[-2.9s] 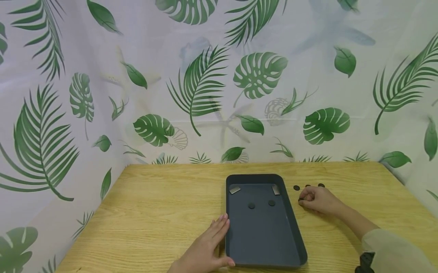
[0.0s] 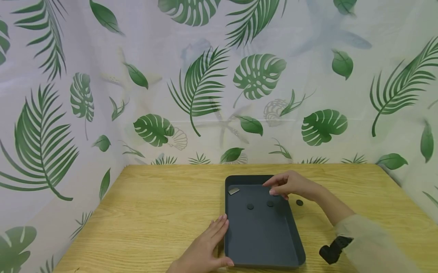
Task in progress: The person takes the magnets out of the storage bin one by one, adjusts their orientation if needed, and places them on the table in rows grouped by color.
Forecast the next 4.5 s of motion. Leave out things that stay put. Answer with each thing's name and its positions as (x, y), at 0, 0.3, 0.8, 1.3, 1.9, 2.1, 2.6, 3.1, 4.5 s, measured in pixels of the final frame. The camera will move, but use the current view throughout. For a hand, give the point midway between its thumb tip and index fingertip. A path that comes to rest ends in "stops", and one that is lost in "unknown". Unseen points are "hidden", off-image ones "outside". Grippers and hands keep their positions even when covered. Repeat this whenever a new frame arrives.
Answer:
black round magnet: (250, 206) (250, 206) (250, 206) (250, 206) (250, 206) (250, 206) (249, 205) (248, 204) (248, 197)
right hand: (270, 184) (264, 184) (257, 185) (254, 189) (253, 198) (253, 199) (252, 200) (251, 200) (252, 191)

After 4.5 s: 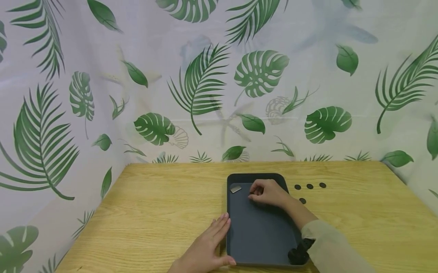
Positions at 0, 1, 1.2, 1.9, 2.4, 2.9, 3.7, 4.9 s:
black round magnet: (250, 196) (250, 182) (254, 182) (275, 182) (292, 182) (309, 183) (315, 190) (314, 198)
right hand: (254, 190) (254, 181) (257, 180) (276, 180) (291, 181) (308, 182) (313, 188) (311, 194)

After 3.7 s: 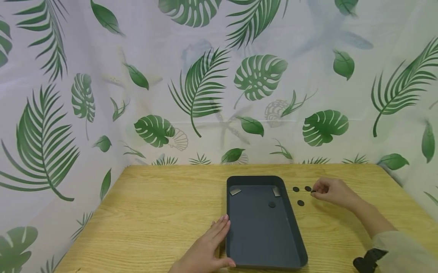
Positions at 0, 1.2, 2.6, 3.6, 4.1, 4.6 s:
right hand: (311, 189) (309, 196) (303, 191) (285, 195) (280, 193) (276, 197)

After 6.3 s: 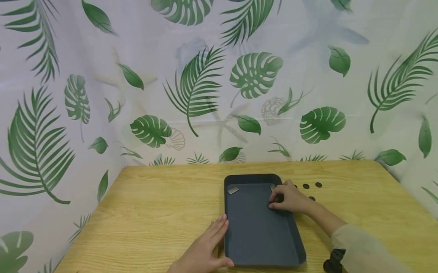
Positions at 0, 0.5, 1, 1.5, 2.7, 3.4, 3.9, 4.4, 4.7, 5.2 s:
black round magnet: (270, 203) (273, 201) (275, 198) (282, 195) (311, 186) (325, 187) (325, 192) (324, 194) stops
right hand: (273, 199) (275, 197) (277, 195) (283, 192) (309, 184) (322, 184) (321, 189) stops

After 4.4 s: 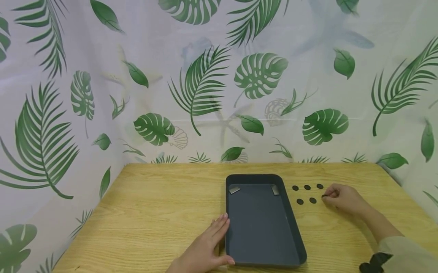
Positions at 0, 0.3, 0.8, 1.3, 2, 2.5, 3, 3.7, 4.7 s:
right hand: (321, 193) (322, 194) (322, 194) (322, 194) (318, 194) (311, 189) (300, 186) (278, 182) (250, 182)

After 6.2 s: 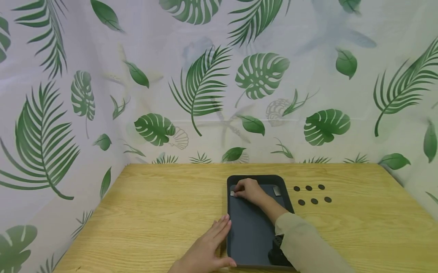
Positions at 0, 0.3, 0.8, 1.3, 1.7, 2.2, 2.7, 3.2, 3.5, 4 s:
silver rectangular magnet: (234, 193) (235, 195) (241, 196) (246, 196) (247, 197) (248, 197) (247, 195) (250, 197) (261, 202) (279, 215)
right hand: (240, 188) (242, 194) (245, 191) (251, 193) (254, 194) (254, 194) (253, 194) (255, 195) (264, 200) (281, 211)

